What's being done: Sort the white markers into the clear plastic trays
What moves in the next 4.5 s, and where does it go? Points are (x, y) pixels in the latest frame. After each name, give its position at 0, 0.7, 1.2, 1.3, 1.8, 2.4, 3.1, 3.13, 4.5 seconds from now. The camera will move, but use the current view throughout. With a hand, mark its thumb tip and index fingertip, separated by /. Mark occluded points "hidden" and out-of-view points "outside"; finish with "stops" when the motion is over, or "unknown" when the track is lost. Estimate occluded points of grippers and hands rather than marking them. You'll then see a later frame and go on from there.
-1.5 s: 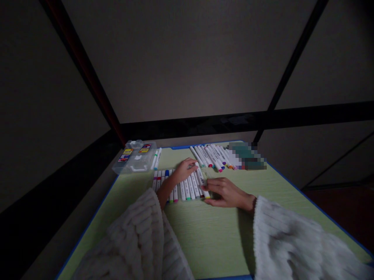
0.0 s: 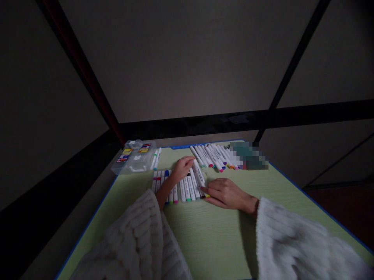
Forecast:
white marker with yellow cap: (200, 178) (199, 173) (199, 171) (199, 171) (206, 164) (209, 162) (210, 161) stops
left hand: (193, 162)/(197, 159) (190, 162)/(193, 153) (190, 162)/(193, 152) (190, 161)/(193, 152) (191, 162)/(193, 155) (190, 162)/(194, 158) (191, 164)/(195, 161) stops
right hand: (206, 200)/(202, 192) (206, 195)/(203, 191) (207, 189)/(203, 187) (207, 189)/(204, 186) (210, 181)/(206, 177) (212, 177)/(208, 173) (214, 175)/(208, 171) (214, 175)/(208, 170) (215, 174)/(210, 168)

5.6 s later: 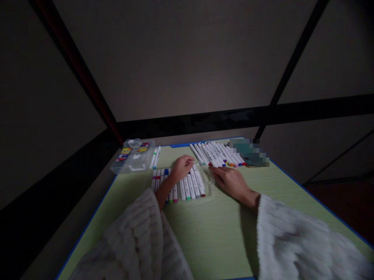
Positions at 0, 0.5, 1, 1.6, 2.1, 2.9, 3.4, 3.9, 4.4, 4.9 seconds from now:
white marker with light blue cap: (157, 157) (157, 157) (157, 157) (157, 157) (160, 152) (164, 153) (165, 152) (165, 149) (172, 144) (187, 154)
left hand: (191, 163)/(195, 162) (191, 163)/(195, 162) (179, 154)/(182, 152) (167, 156)/(166, 152) (167, 160)/(165, 156) (169, 162)/(168, 163) (166, 160)/(168, 158) (163, 151)/(166, 147) (166, 143)/(161, 139) (176, 146)/(172, 146)
right hand: (216, 174)/(209, 168) (215, 178)/(210, 177) (216, 179)/(210, 177) (216, 178)/(211, 177) (217, 179)/(210, 177) (217, 179)/(209, 177) (217, 180)/(209, 177) (216, 180)/(209, 177) (217, 180)/(210, 178) (213, 178)/(212, 178)

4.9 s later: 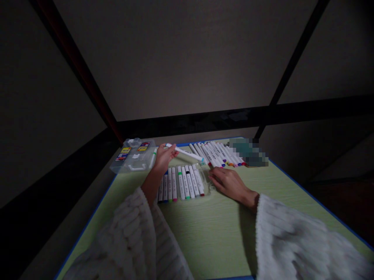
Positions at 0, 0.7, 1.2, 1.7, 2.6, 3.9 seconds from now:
white marker with light blue cap: (185, 153) (195, 168) (197, 172) (196, 168) (194, 170) (196, 177)
left hand: (175, 145)/(170, 145) (192, 154)/(185, 154) (196, 164)/(198, 160) (191, 163)/(195, 158) (196, 162)/(198, 156) (196, 164)/(199, 159)
right hand: (211, 178)/(210, 177) (208, 187)/(211, 187) (206, 191)/(205, 188) (205, 189)/(203, 187) (204, 190)/(200, 183) (205, 198)/(202, 188)

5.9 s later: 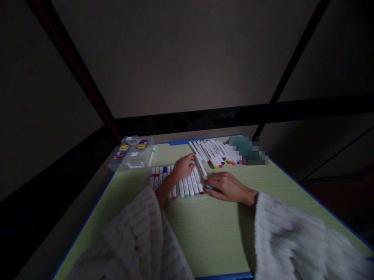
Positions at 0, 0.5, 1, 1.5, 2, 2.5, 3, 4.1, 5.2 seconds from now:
white marker with light blue cap: (203, 170) (206, 162) (216, 153) (223, 152) stops
right hand: (206, 191)/(204, 187) (213, 180)/(209, 178) (225, 165)/(221, 160) (229, 158)/(226, 156) (229, 160)/(229, 156) (228, 161)/(228, 159) (224, 162)/(224, 164) (209, 184)/(210, 186) (209, 185)/(210, 186)

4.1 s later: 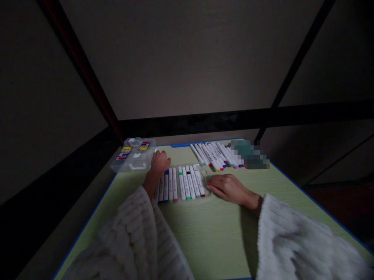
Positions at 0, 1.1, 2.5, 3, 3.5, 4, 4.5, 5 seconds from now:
white marker with green band: (155, 152) (154, 155) (164, 148) (180, 152) (200, 162) (204, 167) (208, 170) (206, 171)
left hand: (169, 158)/(165, 156) (166, 160)/(166, 156) (166, 150)/(169, 146) (182, 152)/(185, 152) (203, 166)/(204, 167) (217, 182)/(217, 184) (205, 172)/(214, 169) (198, 164)/(196, 157)
right hand: (208, 187)/(210, 189) (208, 187)/(209, 189) (208, 187)/(210, 189) (207, 186)/(209, 189) (209, 179)/(209, 182) (213, 177)/(206, 169) (215, 177)/(208, 173) (214, 180)/(204, 173)

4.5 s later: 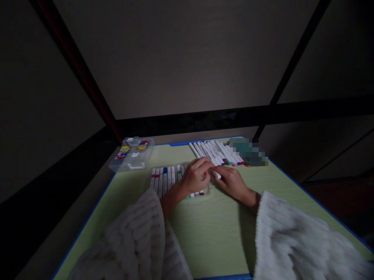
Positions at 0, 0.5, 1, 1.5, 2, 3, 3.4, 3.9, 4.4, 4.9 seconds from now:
white marker with green band: (213, 172) (210, 172) (208, 174) (203, 175) (202, 176) stops
left hand: (206, 172)/(215, 169) (198, 163)/(196, 157) (198, 161)/(196, 159) (196, 160)/(194, 159) (196, 160)/(193, 160) (192, 161)/(196, 161) (192, 163)/(197, 163) stops
right hand: (216, 176)/(208, 172) (215, 179)/(205, 172) (210, 182)/(203, 175) (209, 188)/(204, 182) (208, 191)/(204, 186) (206, 196)/(202, 187) stops

